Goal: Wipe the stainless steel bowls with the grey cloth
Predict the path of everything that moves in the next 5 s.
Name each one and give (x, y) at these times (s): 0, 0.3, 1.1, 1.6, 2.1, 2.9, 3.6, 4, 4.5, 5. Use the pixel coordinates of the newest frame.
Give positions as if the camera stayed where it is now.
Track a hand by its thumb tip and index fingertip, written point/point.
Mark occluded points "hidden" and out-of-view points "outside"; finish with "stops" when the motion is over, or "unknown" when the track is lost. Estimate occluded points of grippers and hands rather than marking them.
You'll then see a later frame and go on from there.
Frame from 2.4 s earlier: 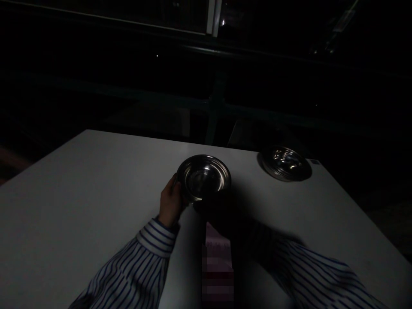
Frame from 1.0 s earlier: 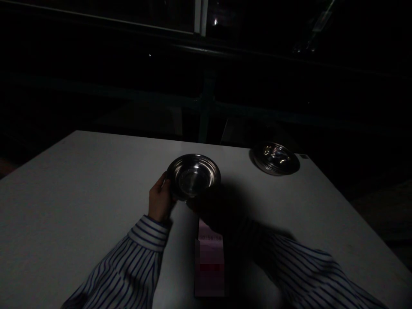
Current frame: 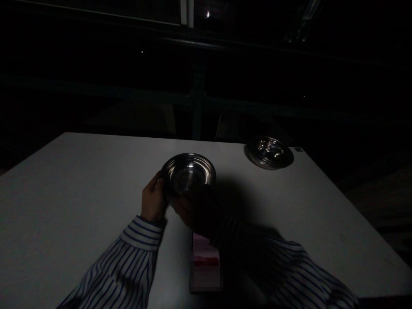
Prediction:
right hand: (178, 205)/(175, 201) (206, 199)/(202, 192) (218, 188)/(213, 182) (193, 202)/(188, 189) (169, 200)/(166, 194) (167, 202)/(164, 196) (167, 203)/(167, 199) (167, 202)/(167, 198) (168, 201)/(166, 196) (177, 200)/(173, 194)

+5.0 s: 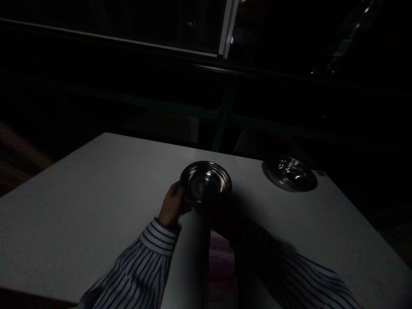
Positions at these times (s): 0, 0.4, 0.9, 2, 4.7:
right hand: (199, 206)/(194, 200) (200, 206)/(196, 202) (193, 206)/(188, 200) (201, 210)/(198, 205) (213, 215)/(205, 207)

